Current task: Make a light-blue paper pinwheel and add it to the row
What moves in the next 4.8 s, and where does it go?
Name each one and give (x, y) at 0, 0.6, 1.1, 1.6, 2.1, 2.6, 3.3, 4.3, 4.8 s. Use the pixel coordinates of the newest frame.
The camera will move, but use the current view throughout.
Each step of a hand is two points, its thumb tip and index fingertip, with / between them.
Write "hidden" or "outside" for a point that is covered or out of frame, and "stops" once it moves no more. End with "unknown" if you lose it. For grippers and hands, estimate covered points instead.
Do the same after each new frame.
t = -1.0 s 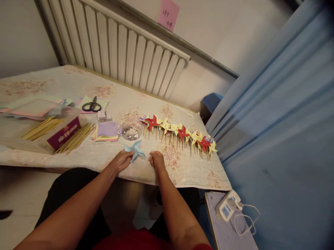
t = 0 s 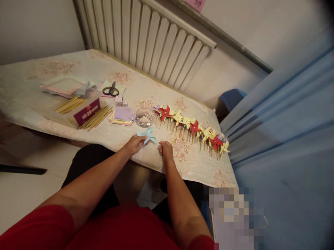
light-blue paper pinwheel: (147, 135) (146, 134) (145, 134) (146, 135) (145, 136) (146, 135) (153, 132) stops
left hand: (149, 137)/(147, 136) (148, 136)/(146, 135) (148, 135)/(146, 133) (148, 137)/(146, 134) (148, 138)/(146, 135) (148, 138)/(147, 135) (154, 134)/(154, 133) stops

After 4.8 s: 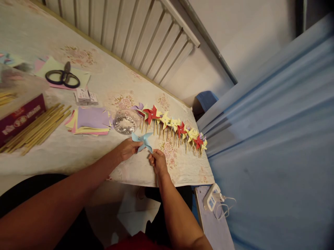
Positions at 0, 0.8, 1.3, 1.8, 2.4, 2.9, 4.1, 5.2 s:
thin wooden stick: (153, 157) (154, 168) stops

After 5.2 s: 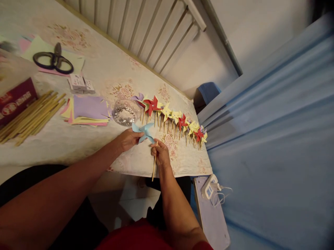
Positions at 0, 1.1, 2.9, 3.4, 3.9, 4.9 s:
thin wooden stick: (155, 162) (155, 162) (160, 142) (159, 144) (159, 144) (159, 160)
right hand: (155, 148)/(155, 140) (155, 146)/(156, 140) (160, 145)/(158, 142) (159, 144)/(161, 147) (159, 145)/(159, 146) (158, 146)/(157, 142)

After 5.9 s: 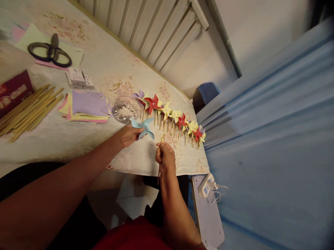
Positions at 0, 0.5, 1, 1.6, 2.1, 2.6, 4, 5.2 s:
thin wooden stick: (160, 162) (159, 163) (158, 163) (159, 163) (159, 163) (158, 164) (159, 163) (159, 155)

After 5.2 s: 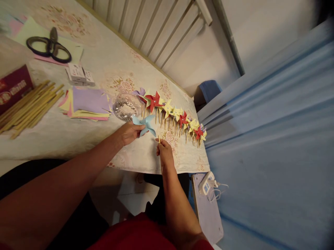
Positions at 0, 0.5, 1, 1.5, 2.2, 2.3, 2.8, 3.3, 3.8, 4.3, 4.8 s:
thin wooden stick: (160, 153) (153, 140) (149, 142) (147, 143) (146, 138) (145, 139) (144, 146) (156, 145) (156, 152) (154, 149) (160, 151)
right hand: (159, 144)/(155, 139) (156, 146)/(155, 141) (149, 150)/(154, 140) (145, 150)/(152, 138) (145, 140)/(152, 131) (143, 143)/(151, 133) (149, 150)/(147, 147) (158, 151)/(157, 149) (161, 150)/(157, 147) (161, 152)/(158, 153) (159, 145)/(159, 140)

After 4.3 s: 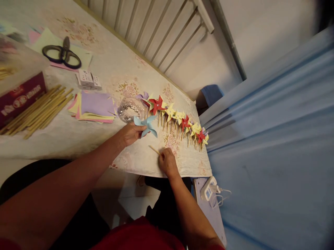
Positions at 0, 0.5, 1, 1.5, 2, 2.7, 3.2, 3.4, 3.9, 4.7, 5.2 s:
light-blue paper pinwheel: (147, 125) (147, 126) (149, 130) (151, 152) (160, 165) (169, 185) (167, 198) (168, 199) (167, 201) (164, 197) (160, 194)
thin wooden stick: (156, 151) (162, 154) (163, 155) (169, 163) (171, 174) (174, 185) (174, 194) (174, 195) (171, 195) (166, 191) (166, 190)
left hand: (149, 128)/(147, 125) (149, 128)/(147, 127) (151, 133)/(149, 131) (156, 156)/(154, 154) (166, 171)/(162, 168) (177, 188)/(166, 182) (178, 197)/(160, 190) (178, 201)/(159, 192) (178, 198)/(158, 192) (174, 194)/(155, 191) (171, 190)/(151, 188)
right hand: (163, 155)/(161, 156) (162, 148)/(162, 143) (162, 148)/(163, 144) (169, 159)/(168, 153) (172, 176)/(168, 165) (175, 194)/(171, 181) (177, 210)/(171, 196) (178, 212)/(171, 197) (174, 213)/(168, 200) (169, 205)/(165, 198) (169, 206)/(164, 196)

